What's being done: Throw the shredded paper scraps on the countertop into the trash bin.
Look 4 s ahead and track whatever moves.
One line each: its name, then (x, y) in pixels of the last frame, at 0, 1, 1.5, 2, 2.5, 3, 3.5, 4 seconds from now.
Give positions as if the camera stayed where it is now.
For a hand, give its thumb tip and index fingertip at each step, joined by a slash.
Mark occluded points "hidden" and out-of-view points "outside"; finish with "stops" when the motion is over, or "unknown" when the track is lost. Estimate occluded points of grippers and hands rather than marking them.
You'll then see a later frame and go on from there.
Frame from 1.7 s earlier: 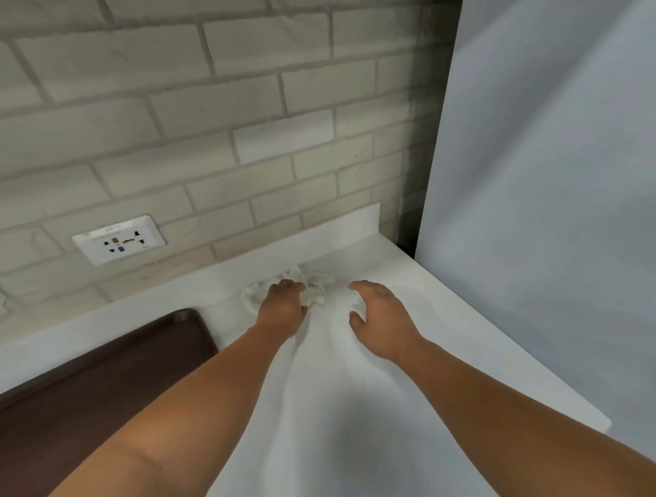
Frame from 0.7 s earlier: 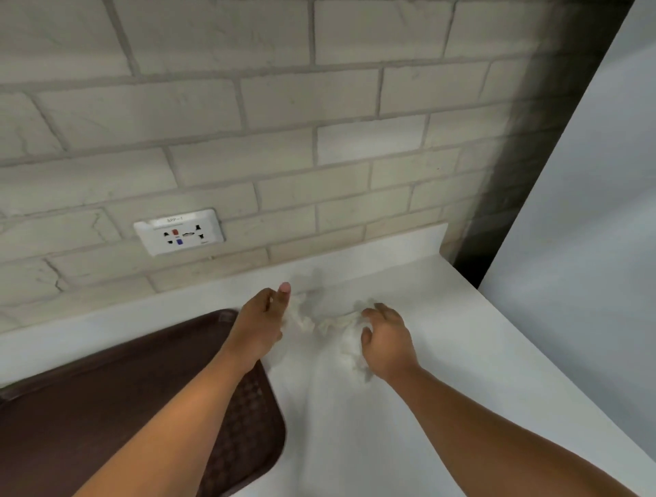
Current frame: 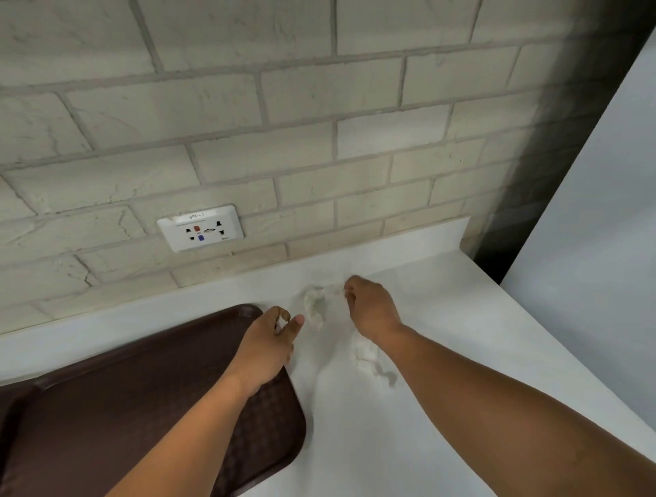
white paper scrap: (280, 322) hidden hidden outside outside hidden hidden hidden
white paper strip: (341, 292) outside outside outside outside outside outside hidden
left hand: (303, 312)/(295, 327) outside outside outside outside outside outside outside
right hand: (351, 291)/(348, 294) outside outside outside outside outside outside outside

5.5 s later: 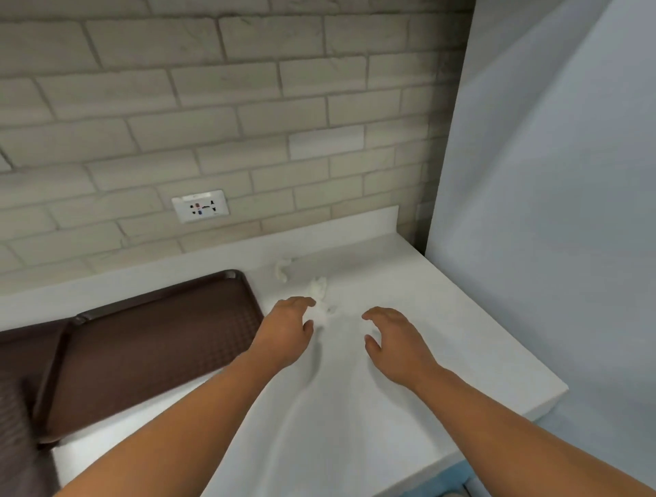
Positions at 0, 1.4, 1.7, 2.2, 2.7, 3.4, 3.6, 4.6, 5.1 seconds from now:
curled white paper scrap: (282, 270) (298, 293) (331, 308) (478, 389) outside outside outside hidden hidden
crumpled white paper scrap: (321, 295) (336, 298) (383, 308) (538, 388) (530, 485) outside outside outside hidden
left hand: (310, 319)/(313, 299) (296, 301)/(292, 294) (325, 315)/(322, 311) (460, 365)/(453, 381) (539, 483)/outside outside outside outside outside
right hand: (368, 334)/(363, 312) (327, 293)/(337, 302) (379, 308)/(384, 314) (512, 364)/(547, 407) (579, 496)/outside outside outside outside outside

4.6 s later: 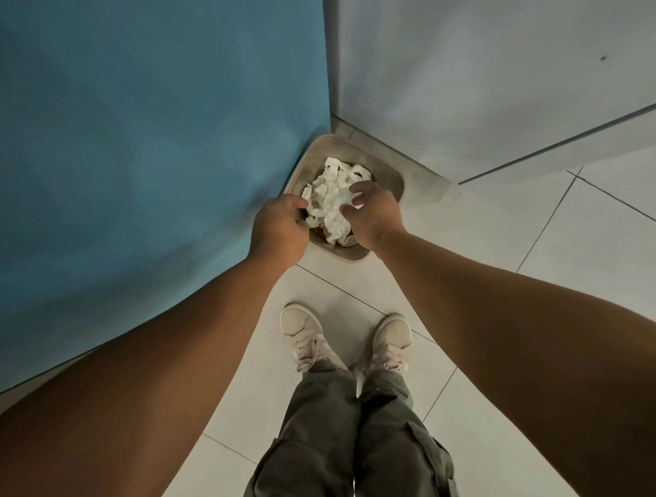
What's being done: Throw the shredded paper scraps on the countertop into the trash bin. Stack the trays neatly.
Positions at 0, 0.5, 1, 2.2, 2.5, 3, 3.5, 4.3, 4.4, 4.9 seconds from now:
left hand: (296, 221)/(306, 204) (310, 204)/(317, 174) unknown
right hand: (343, 206)/(349, 189) (367, 220)/(373, 169) unknown

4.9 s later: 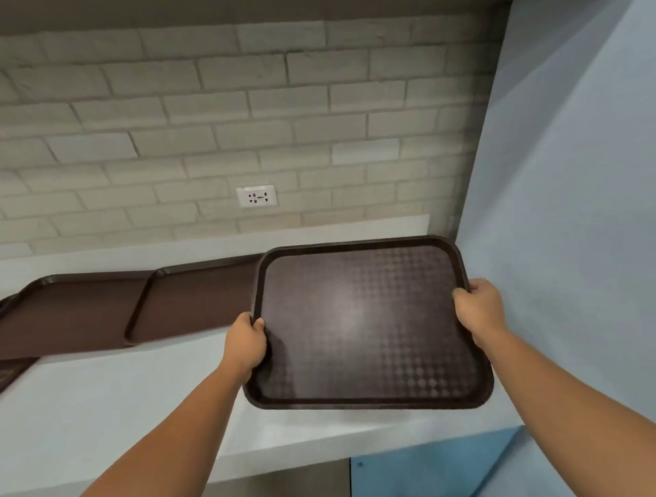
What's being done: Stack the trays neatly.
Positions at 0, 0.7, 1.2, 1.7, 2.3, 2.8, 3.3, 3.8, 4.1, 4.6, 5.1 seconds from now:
dark brown plastic tray: (364, 324) (390, 359) (392, 347) (392, 347) (392, 347) (392, 347) (392, 347) (392, 347) hidden hidden hidden
brown plastic tray: (200, 299) (200, 299) (200, 299) (200, 299) (220, 300) (226, 276) (287, 276) (369, 323) (384, 346) (380, 355) (368, 354)
left hand: (258, 317)/(261, 322) (303, 357)/(302, 358) (286, 330)/(276, 328) (164, 311)/(157, 305) (136, 300)/(134, 305) (128, 269)/(129, 270) (184, 271)/(188, 273) (279, 326)/(283, 325) (297, 353)/(301, 347) (299, 357)/(302, 356) (295, 356)/(288, 351)
right hand: (458, 291)/(453, 292) (482, 352)/(480, 346) (417, 325)/(425, 307) (285, 295)/(289, 283) (281, 295)/(288, 290) (291, 271)/(292, 271) (364, 262)/(363, 265) (474, 316)/(469, 321) (499, 348)/(493, 352) (491, 349)/(486, 351) (477, 343)/(476, 339)

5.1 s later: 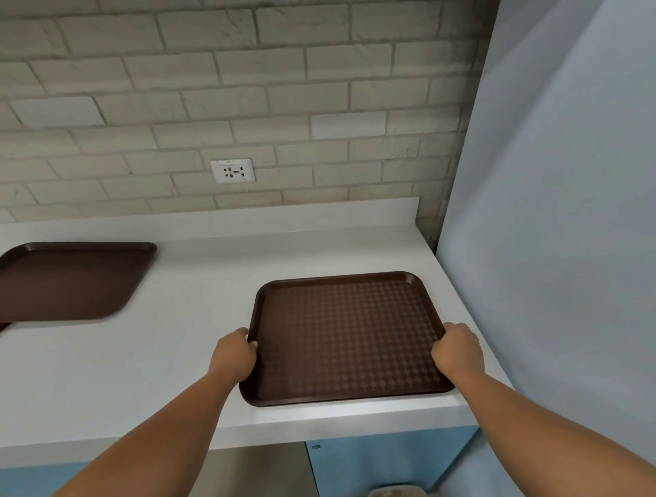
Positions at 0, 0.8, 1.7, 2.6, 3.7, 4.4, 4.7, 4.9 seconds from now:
brown plastic tray: (345, 338) (388, 326) (388, 326) (388, 326) (388, 326) hidden hidden hidden
brown plastic tray: (67, 281) (67, 281) (85, 292) (156, 253) (347, 324) (354, 343) (361, 328) (361, 328)
left hand: (251, 339)/(247, 334) (102, 302)/(92, 289) outside (2, 257)/(14, 256) (231, 334)/(239, 342) (243, 351)/(253, 352) (240, 336)/(231, 322) (190, 321)/(184, 304)
right hand: (442, 338)/(443, 334) (206, 287)/(210, 275) (121, 283)/(132, 281) (190, 238)/(192, 239) (436, 316)/(432, 319) (444, 342)/(443, 344) (391, 325)/(398, 306) (304, 302)/(309, 286)

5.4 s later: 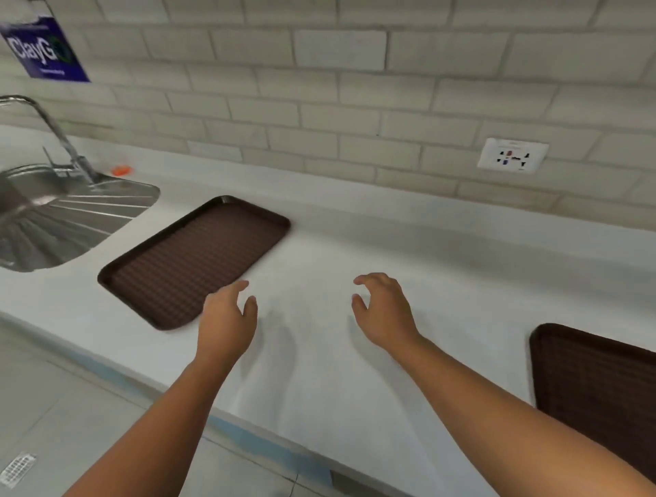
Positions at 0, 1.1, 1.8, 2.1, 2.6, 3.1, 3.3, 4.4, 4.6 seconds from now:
brown plastic tray: (195, 260) (213, 286) (310, 273) (433, 314) outside outside outside outside outside
left hand: (251, 298)/(245, 283) (112, 292)/(116, 291) (196, 270)/(199, 264) (308, 295)/(313, 291) (512, 378)/(504, 357) (557, 414)/(557, 391) (560, 420)/(555, 395) (561, 356)/(567, 328) (567, 334)/(569, 308)
right hand: (357, 295)/(356, 281) (288, 262)/(296, 251) (419, 264)/(418, 254) (592, 333)/(579, 321) outside outside outside outside outside

